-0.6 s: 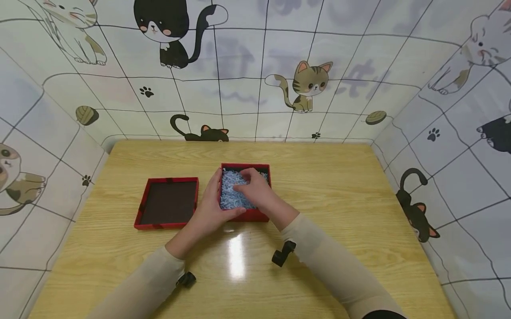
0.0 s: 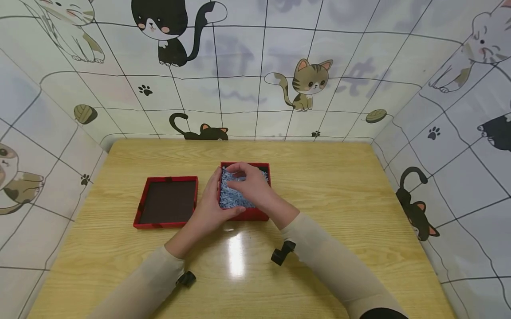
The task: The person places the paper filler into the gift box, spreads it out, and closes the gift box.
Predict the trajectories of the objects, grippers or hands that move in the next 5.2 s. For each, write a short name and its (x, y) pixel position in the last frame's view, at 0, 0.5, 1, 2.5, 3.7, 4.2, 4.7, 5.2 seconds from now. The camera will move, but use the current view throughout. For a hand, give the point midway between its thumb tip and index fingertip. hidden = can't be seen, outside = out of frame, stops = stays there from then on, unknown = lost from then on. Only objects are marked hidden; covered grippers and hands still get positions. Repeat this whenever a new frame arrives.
light blue shredded paper filler: (236, 193) (240, 190) (236, 191) (237, 188) (243, 179) (243, 195) (241, 193) (249, 190)
left hand: (234, 186) (234, 185) (235, 185) (235, 186) (235, 185) (235, 185) (234, 185) (200, 184)
right hand: (229, 177) (228, 182) (245, 196) (247, 205) (230, 205) (228, 187) (233, 179) (220, 189)

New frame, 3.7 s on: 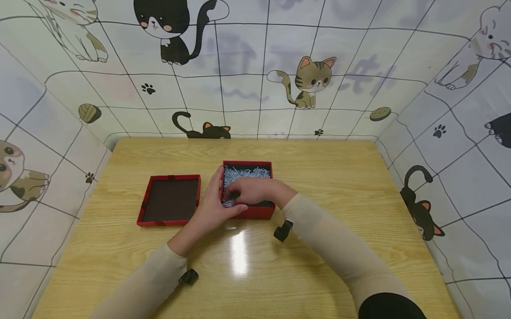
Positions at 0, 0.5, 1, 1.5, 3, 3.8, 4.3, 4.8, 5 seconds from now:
light blue shredded paper filler: (245, 177) (245, 193) (243, 192) (250, 188) stops
red gift box lid with ribbon bow: (170, 200) (170, 200) (170, 200) (170, 200) (170, 200) (165, 184) (183, 174) (209, 170) (218, 171)
left hand: (237, 183) (237, 184) (236, 184) (202, 183) (154, 210) (147, 198) (165, 188) (193, 181) (201, 180)
right hand: (232, 204) (230, 186) (235, 178) (222, 187) (195, 208) (192, 196) (210, 186) (236, 182) (245, 183)

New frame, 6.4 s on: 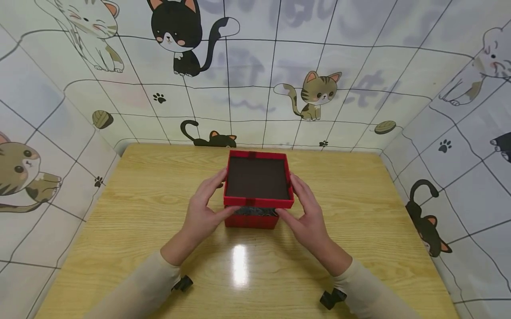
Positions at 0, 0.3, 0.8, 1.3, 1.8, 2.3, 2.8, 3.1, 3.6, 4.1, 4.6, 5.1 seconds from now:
red gift box lid with ribbon bow: (258, 179) (259, 182) (260, 185) (260, 187) (263, 183) (258, 184) (256, 190) (254, 190) (254, 190) (253, 190) (251, 191) (251, 195)
left hand: (237, 190) (236, 189) (235, 187) (233, 186) (236, 186) (231, 182) (231, 181) (230, 181) (236, 194) (237, 192) (238, 192) (238, 196)
right hand: (285, 194) (289, 193) (290, 190) (289, 189) (290, 187) (290, 182) (288, 184) (283, 191) (278, 199) (277, 195) (273, 194) (271, 198)

